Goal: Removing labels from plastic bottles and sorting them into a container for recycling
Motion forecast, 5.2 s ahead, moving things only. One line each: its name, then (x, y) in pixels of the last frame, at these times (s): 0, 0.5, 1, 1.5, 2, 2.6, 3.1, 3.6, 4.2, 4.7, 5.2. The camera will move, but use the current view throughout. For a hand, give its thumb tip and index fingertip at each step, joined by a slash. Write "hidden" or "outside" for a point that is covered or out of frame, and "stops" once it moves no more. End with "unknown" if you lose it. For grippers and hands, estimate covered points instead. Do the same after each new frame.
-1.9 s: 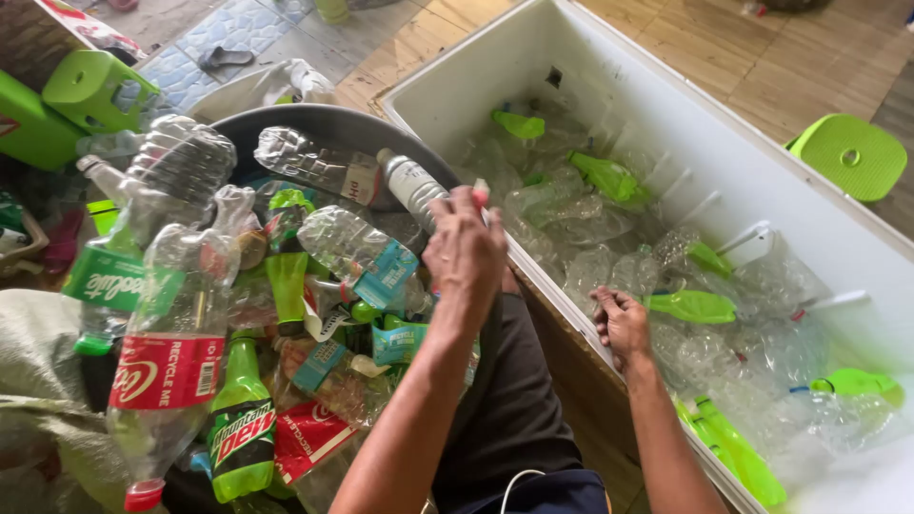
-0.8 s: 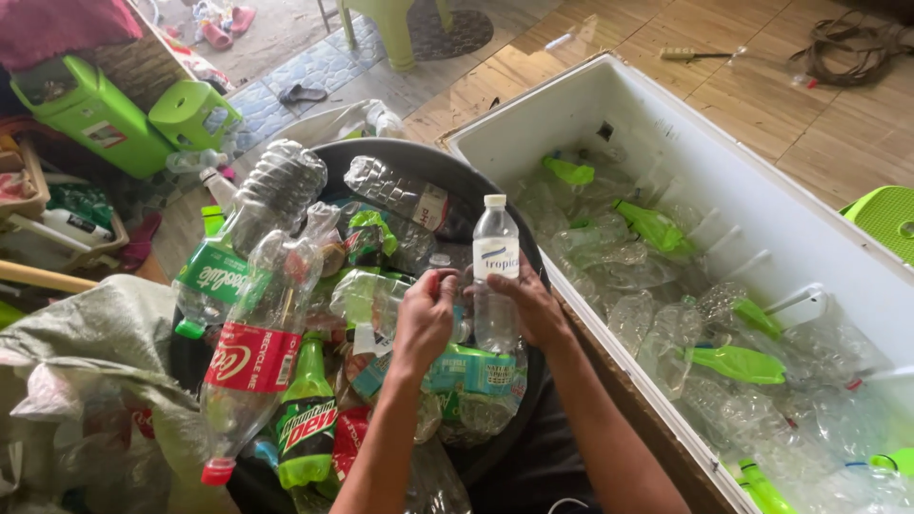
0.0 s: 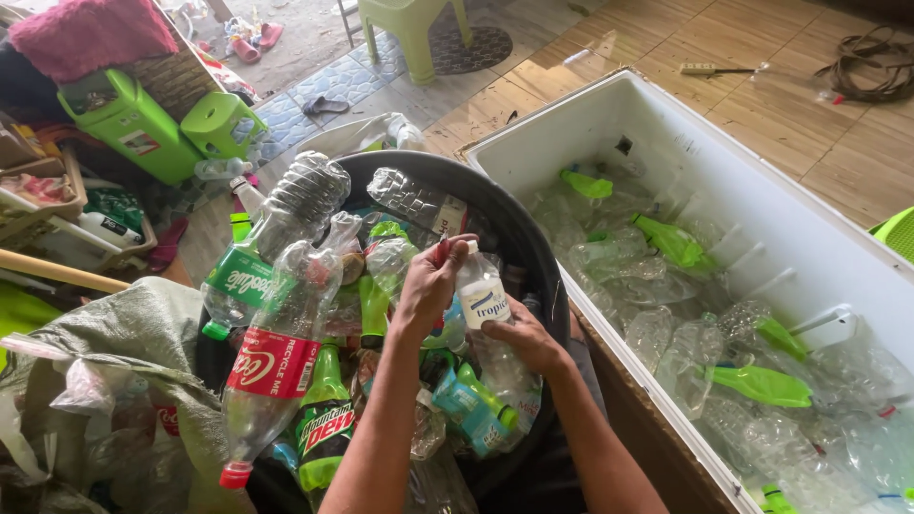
clear plastic bottle with white label: (488, 311) (491, 327) stops
small red cutter: (443, 248) (448, 261) (452, 264) (452, 265) (449, 265) (446, 267) (447, 267) hidden hidden hidden hidden
white bottle cap: (468, 247) (477, 261) hidden hidden hidden (475, 264) stops
left hand: (464, 241)/(474, 237) (474, 254)/(482, 252) (485, 254)/(487, 257) (484, 255)/(484, 259) (486, 261)/(482, 263) (467, 258)/(478, 259) (481, 258)/(479, 263) (464, 260)/(478, 256) (459, 250)/(474, 246) stops
right hand: (480, 333)/(474, 303) (477, 344)/(475, 310) (478, 344)/(475, 316) (480, 344)/(477, 318) (468, 349)/(469, 314) (476, 345)/(475, 310) stops

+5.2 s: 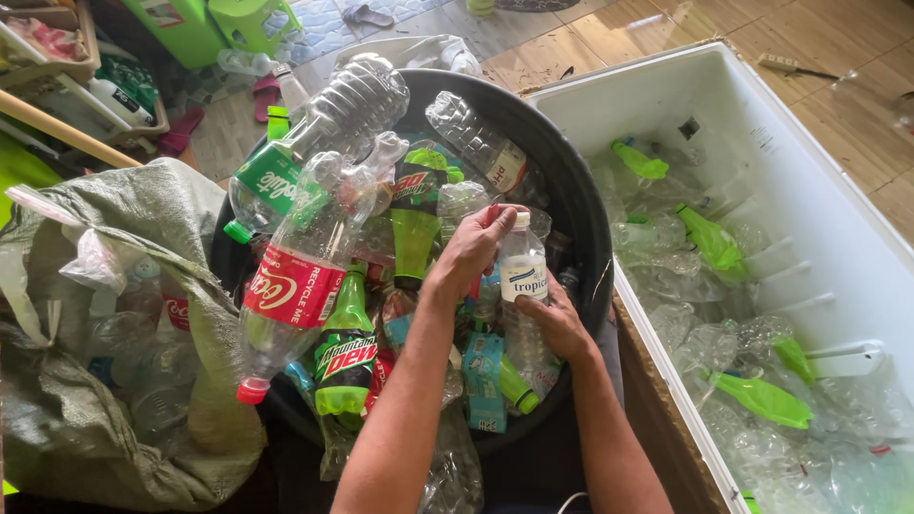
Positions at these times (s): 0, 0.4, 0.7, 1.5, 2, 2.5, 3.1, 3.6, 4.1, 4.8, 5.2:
clear plastic bottle with white label: (526, 294) (525, 294) (526, 295) (525, 294) (523, 297) (528, 280) (526, 267) (534, 271) (533, 274) stops
small red cutter: hidden hidden hidden hidden hidden (482, 225) (486, 246) (492, 250) (500, 249) (511, 259) (511, 262)
white bottle cap: (521, 220) (521, 220) (520, 220) (519, 220) (496, 216) hidden hidden hidden hidden hidden hidden
left hand: (515, 207)/(524, 208) (513, 206)/(519, 212) (512, 210)/(520, 212) (526, 208)/(513, 221) (492, 207)/(501, 218) (500, 232)/(501, 218) (510, 258)/(511, 238) (497, 270)/(493, 245) (503, 256)/(510, 254) (514, 273)/(514, 277) (508, 272)/(507, 275)
right hand: (509, 301)/(511, 265) (510, 303)/(512, 269) (512, 301)/(515, 268) (500, 296)/(513, 258) (519, 284)/(513, 253) (538, 293)/(546, 285) (547, 272)/(543, 231) (535, 278)/(542, 241) (558, 256)/(535, 247) (535, 256)/(526, 238) (533, 255)/(524, 238)

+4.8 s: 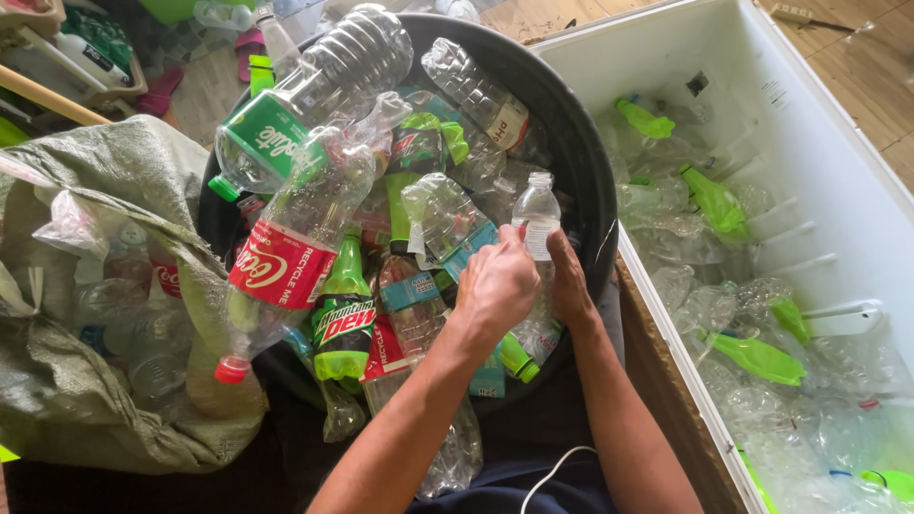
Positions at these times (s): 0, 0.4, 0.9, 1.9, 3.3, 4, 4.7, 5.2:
small red cutter: (518, 234) (518, 237) (517, 240) (517, 253) (516, 271) (515, 274) (524, 267) (519, 262)
left hand: (522, 248)/(520, 253) (515, 248)/(513, 251) (514, 262)/(513, 263) (516, 271)/(513, 276) (514, 289)/(510, 293) (520, 283)/(507, 292) (522, 277)/(507, 252) (518, 270)/(505, 243)
right hand: (542, 230)/(532, 212) (541, 229)/(530, 211) (541, 228)/(529, 213) (557, 225)/(533, 228) (559, 226)/(533, 233) (551, 231)/(538, 216) (553, 226)/(528, 229) (544, 227)/(523, 245)

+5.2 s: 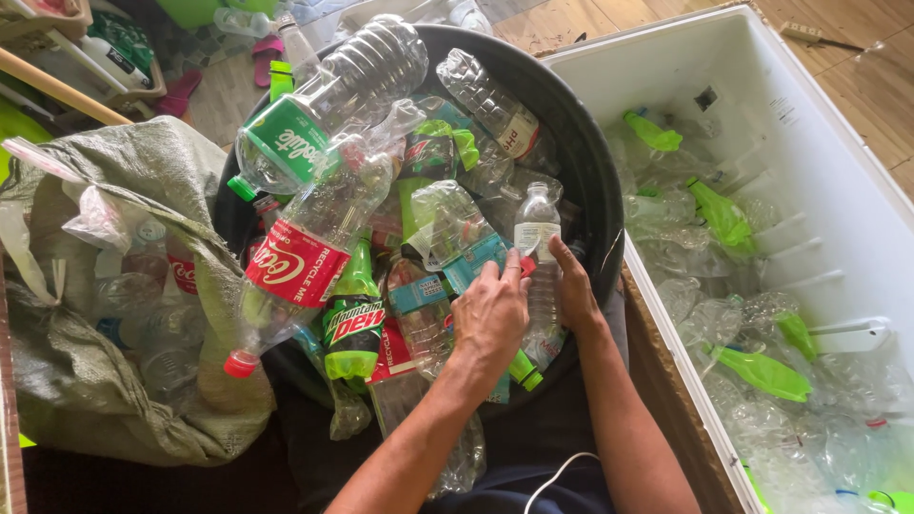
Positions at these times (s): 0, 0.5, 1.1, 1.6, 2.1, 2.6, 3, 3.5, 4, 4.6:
small red cutter: (526, 267) (529, 269) (537, 251) (509, 238) (514, 240) (515, 242) (500, 238) (499, 238) (509, 239) (497, 239)
left hand: (524, 275)/(512, 249) (529, 283)/(520, 251) (540, 257)/(528, 254) (512, 252)/(522, 241) (521, 246)/(518, 252) (541, 240)/(519, 248) (525, 240)/(519, 251) (514, 243)/(514, 244) (550, 243)/(519, 243) (513, 247)/(516, 244)
right hand: (550, 234)/(529, 251) (546, 241)/(534, 233) (550, 244)/(539, 233) (567, 240)/(541, 239) (549, 248)/(539, 229) (566, 241)/(546, 227) (557, 238)/(544, 216) (554, 245)/(542, 223) (554, 243)/(541, 227) (550, 244)/(546, 218)

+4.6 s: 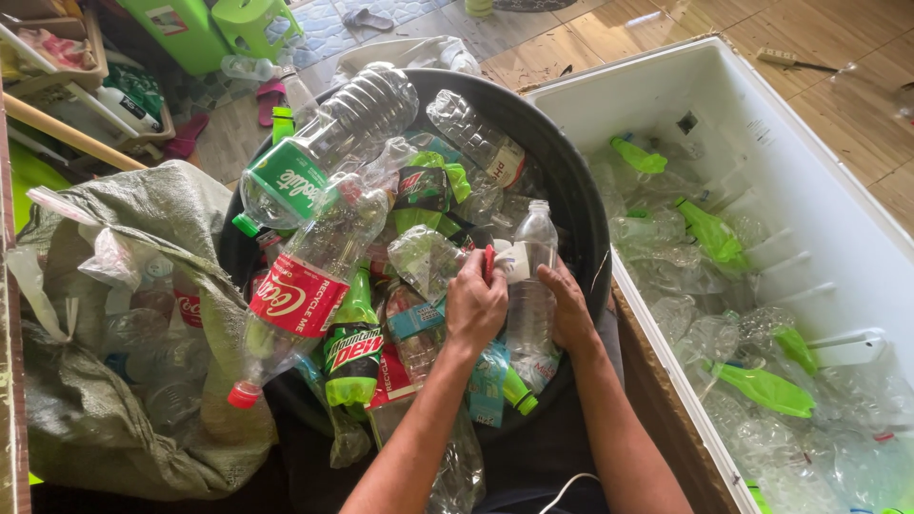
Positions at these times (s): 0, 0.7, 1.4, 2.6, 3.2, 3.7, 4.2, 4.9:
clear plastic bottle with white label: (533, 283) (529, 283) (530, 287) (527, 276) (530, 281) (545, 275) (507, 288) (508, 310)
small red cutter: (488, 261) (490, 264) (483, 261) (498, 257) (487, 256) (479, 262) stops
left hand: (503, 268)/(507, 265) (502, 272)/(500, 262) (504, 266)/(496, 263) (530, 261)/(508, 249) (528, 264)/(494, 250) (505, 261)/(494, 287) (515, 258)/(498, 268) (499, 263)/(494, 272)
right hand: (540, 265)/(536, 239) (546, 267)/(533, 248) (548, 267)/(528, 254) (534, 270)/(519, 265) (546, 269)/(532, 266) (581, 253)/(540, 251) (513, 266)/(509, 277) (506, 255)/(504, 276)

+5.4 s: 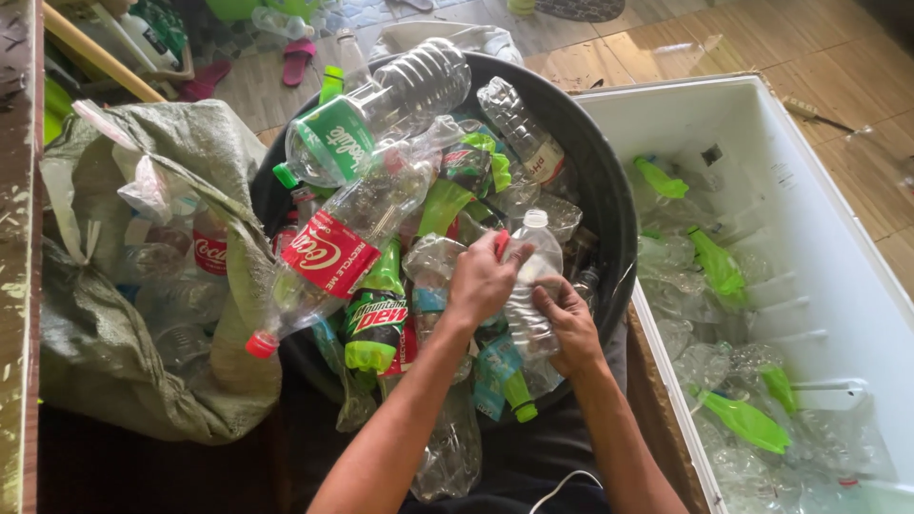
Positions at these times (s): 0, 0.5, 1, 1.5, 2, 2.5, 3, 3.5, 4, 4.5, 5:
clear plastic bottle with white label: (534, 284) (527, 260) (534, 258) (527, 234) (530, 239) (519, 250) (546, 298) (526, 316) (529, 317) (529, 300) (595, 264)
small red cutter: (501, 244) (504, 262) (502, 266) (499, 267) (500, 268) (481, 249) (510, 271) (499, 263) (503, 262) (488, 253) (484, 255)
left hand: (534, 248)/(514, 264) (543, 275)/(517, 282) (529, 277)/(514, 286) (539, 275)/(508, 296) (537, 281)/(524, 291) (507, 247)/(509, 265) (546, 283)/(529, 282) (520, 264)/(513, 282) (525, 267)/(519, 283) (520, 251)/(505, 270) (507, 241)/(505, 273)
right hand: (537, 286)/(535, 285) (540, 271)/(527, 271) (536, 287)/(536, 284) (540, 278)/(531, 286) (540, 279)/(530, 289) (536, 295)/(531, 302) (565, 254)/(557, 248) (539, 263)/(523, 283) (542, 258)/(522, 281) (536, 292)/(528, 292) (591, 291)/(603, 254)

